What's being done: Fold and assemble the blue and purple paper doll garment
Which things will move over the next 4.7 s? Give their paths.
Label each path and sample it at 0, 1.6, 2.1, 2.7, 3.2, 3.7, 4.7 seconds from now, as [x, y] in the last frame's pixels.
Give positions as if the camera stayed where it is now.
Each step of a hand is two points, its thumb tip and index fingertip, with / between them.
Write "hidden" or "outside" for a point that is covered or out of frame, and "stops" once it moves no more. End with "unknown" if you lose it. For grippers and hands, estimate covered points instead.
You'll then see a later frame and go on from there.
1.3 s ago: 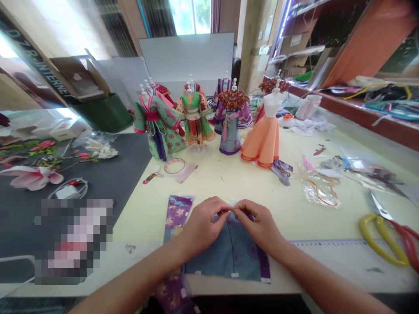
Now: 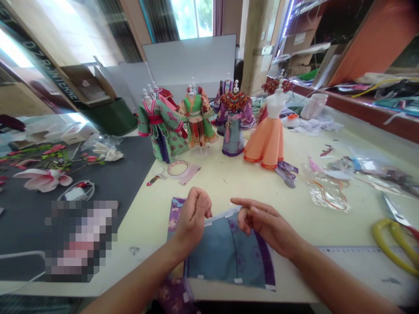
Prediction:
blue and purple doll garment: [215, 251] [215, 251] [210, 251] [205, 247] [210, 250] stops
right hand: [250, 209]/[232, 202] [257, 199]/[253, 198] [258, 220]/[251, 218] [253, 216]/[247, 215] [250, 213]/[242, 214] [249, 212]/[241, 212] [250, 206]/[244, 204]

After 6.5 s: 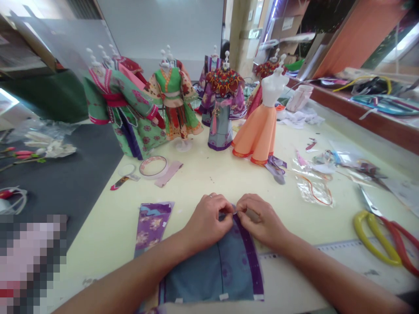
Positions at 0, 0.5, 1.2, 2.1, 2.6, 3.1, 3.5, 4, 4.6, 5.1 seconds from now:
right hand: [242, 213]/[241, 217] [245, 209]/[240, 209] [240, 215]/[235, 215] [239, 213]/[234, 215] [241, 211]/[239, 217] [241, 210]/[240, 217] [241, 208]/[242, 215] [247, 203]/[247, 209] [254, 193]/[256, 202] [244, 204]/[243, 206]

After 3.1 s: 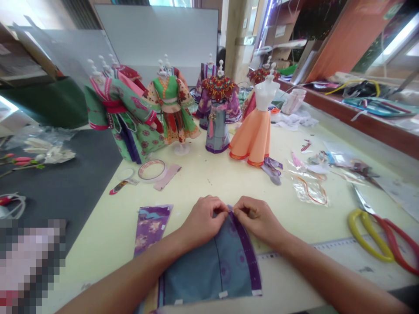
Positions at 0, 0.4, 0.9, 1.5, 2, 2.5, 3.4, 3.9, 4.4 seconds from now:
right hand: [238, 211]/[237, 218] [238, 209]/[239, 216] [244, 204]/[244, 210] [251, 194]/[252, 203] [241, 205]/[240, 207] [234, 209]/[235, 204] [240, 205]/[242, 200] [243, 204]/[243, 198] [244, 208]/[240, 206]

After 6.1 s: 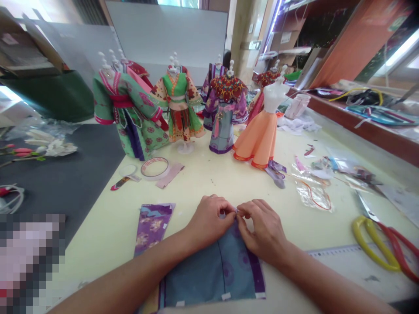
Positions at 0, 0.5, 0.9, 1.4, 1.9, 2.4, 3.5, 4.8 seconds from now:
right hand: [243, 215]/[238, 214] [243, 217]/[236, 211] [242, 211]/[239, 212] [241, 211]/[242, 217] [242, 212]/[242, 217] [243, 214]/[243, 216] [243, 217]/[245, 221] [242, 216]/[240, 219]

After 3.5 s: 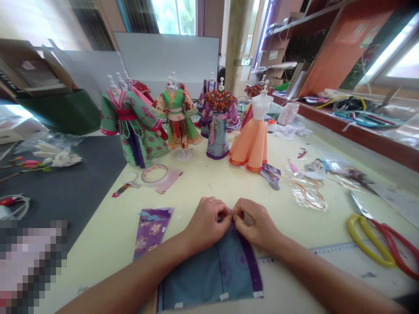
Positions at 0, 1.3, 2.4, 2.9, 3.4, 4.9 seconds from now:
left hand: [229, 215]/[229, 221] [227, 215]/[228, 222] [229, 214]/[229, 218] [230, 211]/[231, 215] [225, 210]/[230, 204] [229, 210]/[229, 217]

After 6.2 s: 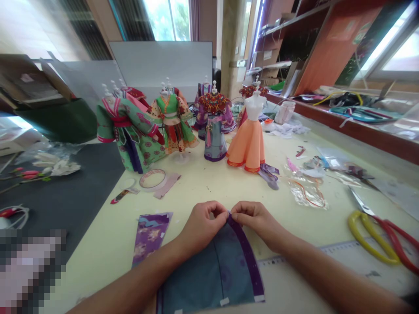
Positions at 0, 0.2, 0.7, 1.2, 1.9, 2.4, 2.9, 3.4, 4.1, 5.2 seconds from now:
left hand: [228, 213]/[228, 219] [228, 213]/[228, 219] [227, 210]/[229, 218] [226, 214]/[228, 219] [227, 220]/[227, 226] [227, 223]/[228, 228] [229, 222]/[228, 225] [226, 219]/[228, 225] [227, 221]/[228, 228] [227, 221]/[230, 225]
right hand: [232, 216]/[232, 220] [232, 215]/[232, 219] [233, 214]/[233, 218] [235, 213]/[233, 218] [236, 221]/[235, 225] [237, 223]/[236, 227] [236, 219]/[235, 224] [236, 219]/[234, 224] [237, 222]/[236, 227] [236, 219]/[234, 223]

